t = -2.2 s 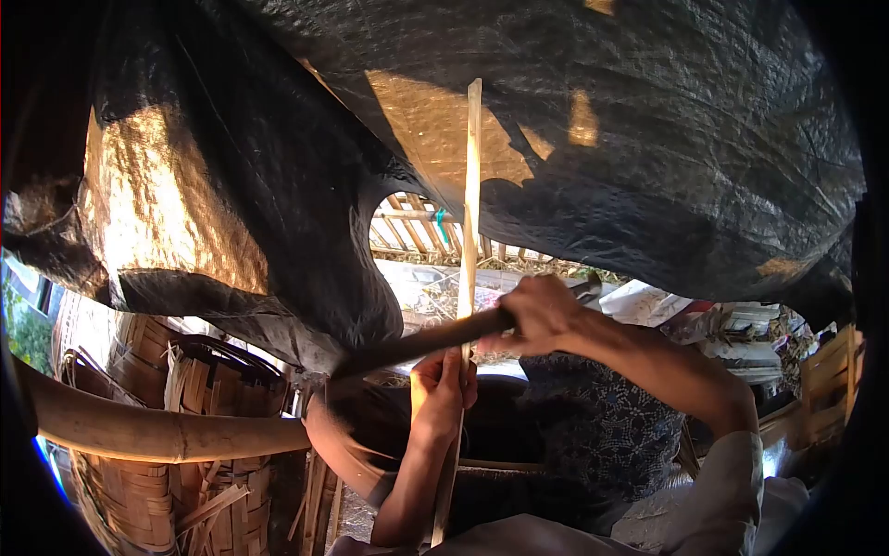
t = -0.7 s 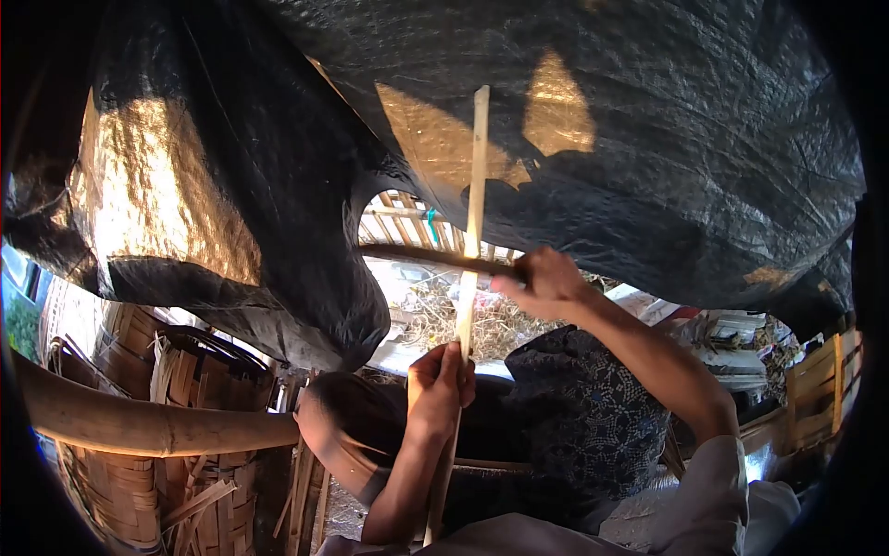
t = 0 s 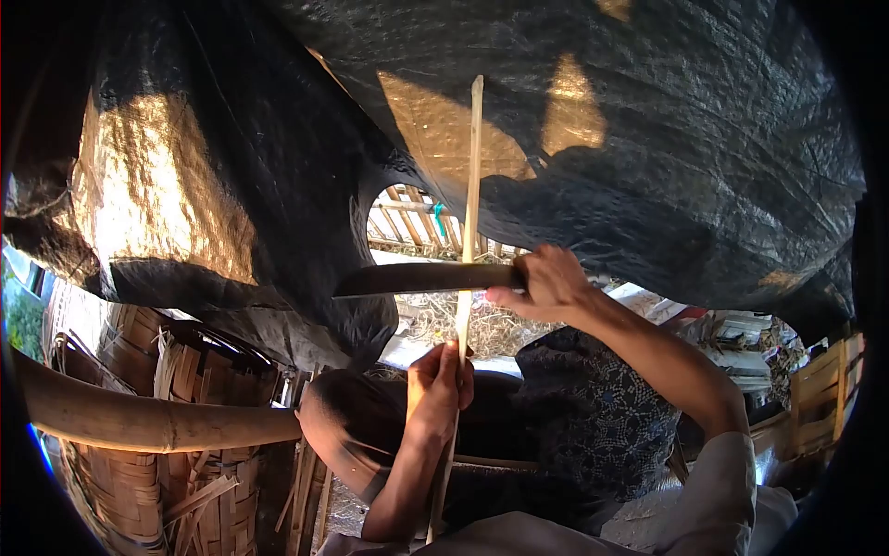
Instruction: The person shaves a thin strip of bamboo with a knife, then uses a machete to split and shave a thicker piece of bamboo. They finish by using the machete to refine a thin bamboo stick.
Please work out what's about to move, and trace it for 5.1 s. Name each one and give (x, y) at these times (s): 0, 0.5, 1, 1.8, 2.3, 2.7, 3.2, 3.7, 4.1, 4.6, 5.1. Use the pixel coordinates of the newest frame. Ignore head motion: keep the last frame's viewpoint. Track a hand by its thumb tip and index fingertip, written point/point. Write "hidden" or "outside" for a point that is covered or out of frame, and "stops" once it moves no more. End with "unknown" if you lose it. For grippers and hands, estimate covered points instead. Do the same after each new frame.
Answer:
machete: (451, 277) (454, 263) (463, 222) (445, 294) (462, 306) (439, 327) (432, 351) (444, 310) (447, 316) (449, 292) (447, 297)
bamboo strip: (464, 306) (460, 299) (471, 302) (459, 309) (451, 325) (455, 310) (455, 312) (449, 322) (453, 328) stops
left hand: (452, 338)/(469, 363) (447, 339)/(464, 356) (456, 342)/(477, 361) (455, 334)/(467, 353) (455, 333)/(464, 341) (454, 342)/(461, 345) (454, 343)/(460, 347) (453, 342)/(462, 353) (457, 346)/(467, 357) (458, 344)/(468, 355) (460, 355)/(469, 359)
right hand: (482, 311)/(523, 296) (488, 300)/(525, 293) (498, 263)/(546, 263) (475, 323)/(528, 300) (481, 325)/(527, 287) (461, 351)/(511, 311) (453, 358)/(491, 312) (465, 328)/(513, 302) (469, 328)/(514, 297) (473, 311)/(520, 290) (471, 327)/(524, 306)

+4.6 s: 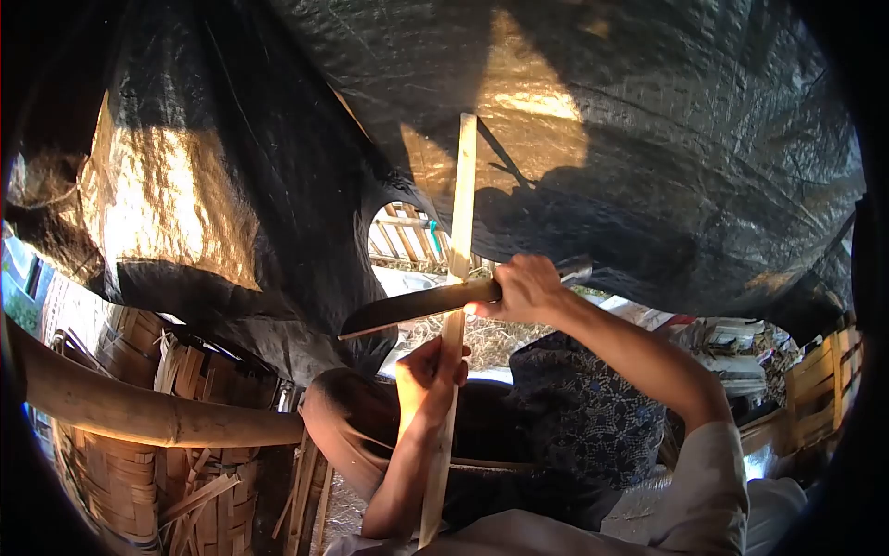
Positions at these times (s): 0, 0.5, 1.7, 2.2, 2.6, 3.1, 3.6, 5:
machete: (447, 297) (445, 302) (450, 303) (457, 298) (458, 310) (451, 284) (457, 286) (469, 341)
bamboo strip: (453, 324) (455, 327) (459, 331) (455, 329) (453, 327) (466, 330) (474, 325) (480, 307)
left hand: (456, 342)/(465, 354) (457, 353)/(466, 358) (464, 352)/(475, 366) (455, 355)/(468, 368) (456, 353)/(470, 366) (468, 353)/(479, 368) stops
right hand: (469, 315)/(512, 296) (468, 328)/(516, 311) (469, 335)/(515, 305) (477, 322)/(524, 304) (477, 328)/(520, 309) (481, 304)/(524, 294) (481, 315)/(532, 299) (498, 340)/(537, 302)

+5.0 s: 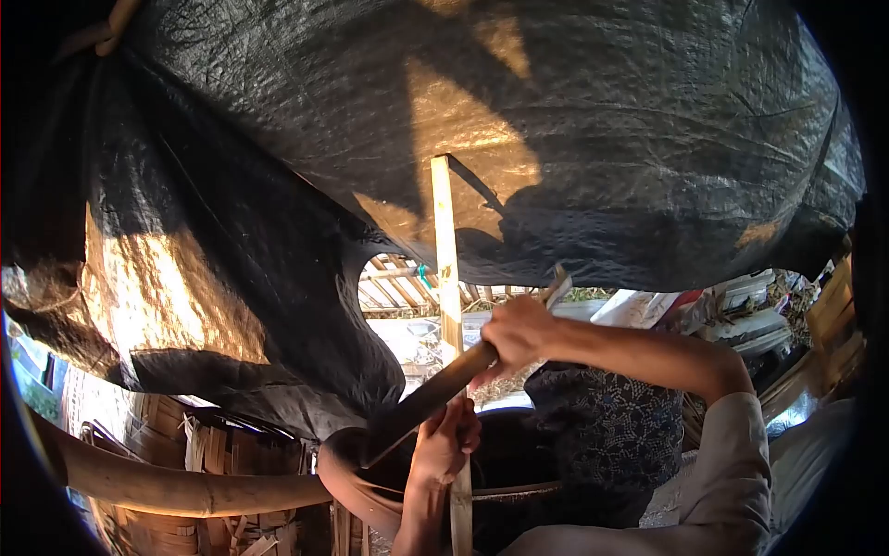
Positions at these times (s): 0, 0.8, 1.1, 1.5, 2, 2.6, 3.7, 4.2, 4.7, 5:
machete: (451, 379) (462, 380) (469, 215) (450, 305) (492, 391) (472, 423) (503, 438) (538, 373) (547, 286) (552, 332)
bamboo strip: (451, 347) (459, 345) (464, 343) (452, 348) (443, 355) (432, 371) (530, 387) (538, 393) (534, 381) (534, 375)
left hand: (455, 395)/(467, 405) (462, 396)/(474, 407) (468, 402)/(479, 415) (456, 396)/(468, 412) (471, 407)/(466, 410) (437, 411)/(435, 397) (539, 451)/(533, 440) (529, 434)/(530, 451) (528, 426)/(528, 444) (529, 420)/(531, 436)
right hand: (477, 374)/(511, 329) (476, 377)/(517, 330) (484, 224)/(528, 232) (479, 333)/(528, 325) (533, 408)/(581, 372) (553, 444)/(581, 413) (588, 434)/(602, 404) (615, 377)/(619, 356) (616, 351)/(622, 340) (623, 338)/(623, 329)

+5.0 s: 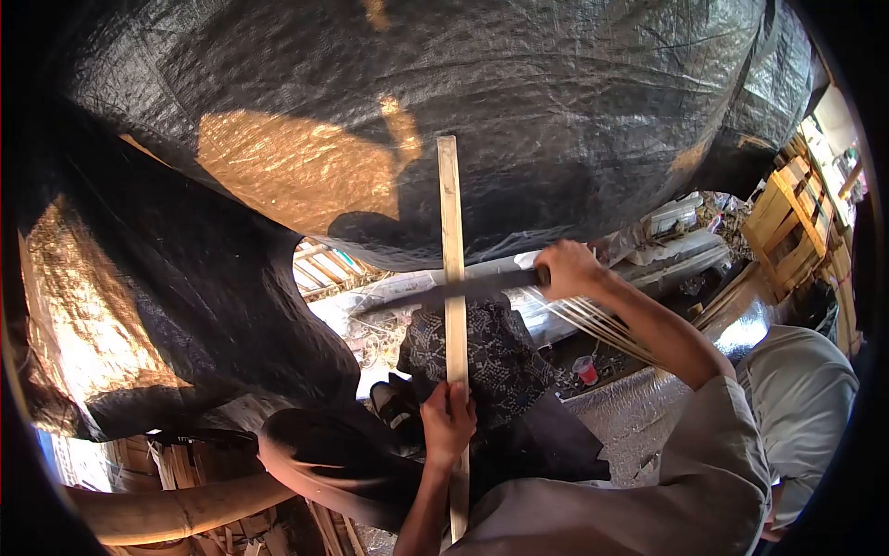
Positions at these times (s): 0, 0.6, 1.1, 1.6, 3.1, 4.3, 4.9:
machete: (469, 288) (457, 366) (425, 241) (443, 208) (563, 366) (537, 376) (474, 411)
bamboo strip: (456, 336) (450, 312) (442, 315) (440, 313) (464, 391) (529, 391) (521, 369)
left hand: (461, 383)/(467, 399) (446, 367)/(458, 388) (433, 361)/(451, 394) (432, 363)/(449, 398) (462, 467)/(480, 476) (499, 465)/(507, 475) (500, 430)/(511, 443)
right hand: (546, 284)/(545, 274) (538, 330)/(532, 316) (517, 286)/(513, 274) (514, 264)/(517, 254) (581, 447)/(592, 437) (575, 460)/(582, 452) (534, 432)/(567, 417)

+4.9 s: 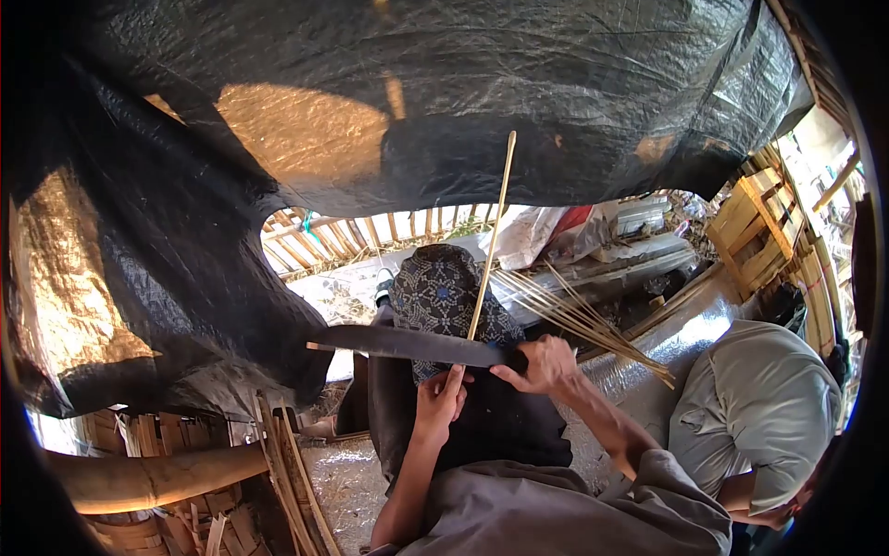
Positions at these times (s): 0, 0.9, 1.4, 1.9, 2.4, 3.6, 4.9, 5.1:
machete: (433, 347) (429, 326) (420, 320) (432, 276) (445, 286) (388, 294) (384, 276) (381, 270)
bamboo strip: (479, 303) (469, 311) (468, 315) (463, 350) (471, 338) (449, 267) (450, 259) (453, 253)
left hand: (459, 365)/(471, 383) (465, 377)/(463, 395) (465, 385)/(457, 398) (460, 412)/(457, 424) (467, 367)/(473, 385) (454, 322)/(451, 314) (447, 317)/(442, 320) (449, 315)/(442, 316)
right hand: (494, 370)/(527, 359) (485, 351)/(527, 347) (482, 348)/(524, 347) (482, 328)/(516, 322) (493, 328)/(525, 329) (447, 315)/(489, 309) (440, 308)/(487, 300) (438, 301)/(487, 294)

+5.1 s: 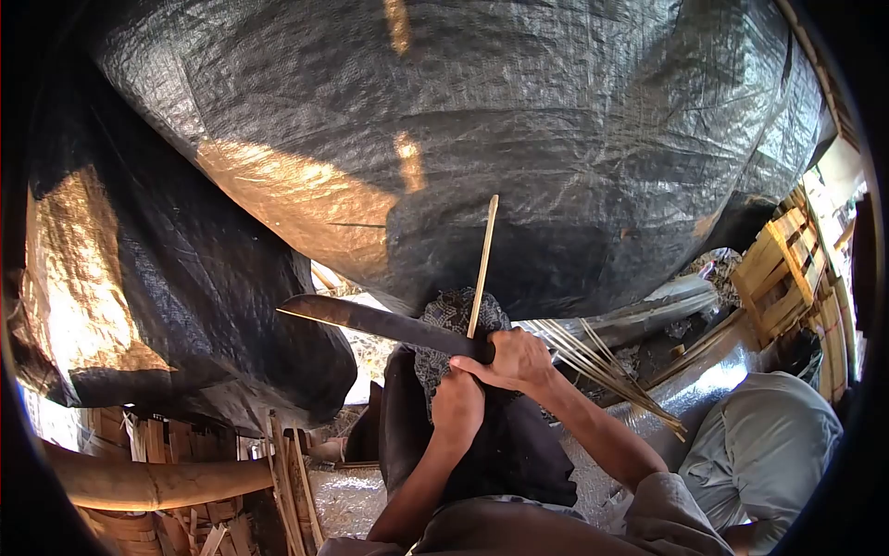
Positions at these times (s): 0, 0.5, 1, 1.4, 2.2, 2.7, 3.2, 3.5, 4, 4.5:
machete: (403, 328) (401, 286) (369, 330) (358, 338) (370, 330) (354, 352) (350, 318) (356, 338) (349, 334) (356, 297)
bamboo strip: (475, 313) (452, 376) (437, 321) (426, 318) (445, 300) (427, 307) (408, 363) (420, 326) (411, 366) (404, 382)
left hand: (467, 374)/(460, 373) (452, 437)/(444, 444) (437, 372)/(436, 371) (428, 375)/(429, 376) (442, 369)/(444, 365) (428, 378)/(428, 378) (408, 422)/(409, 428) (418, 378)/(416, 387) (410, 428)/(408, 433) (406, 441)/(407, 448)
right hand: (456, 363)/(505, 356) (449, 325)/(492, 329) (432, 370)/(469, 358) (422, 373)/(466, 364) (440, 372)/(478, 357) (421, 378)/(468, 363) (401, 350)/(447, 346) (414, 364)/(450, 347) (410, 356)/(444, 346) (401, 336)/(447, 340)

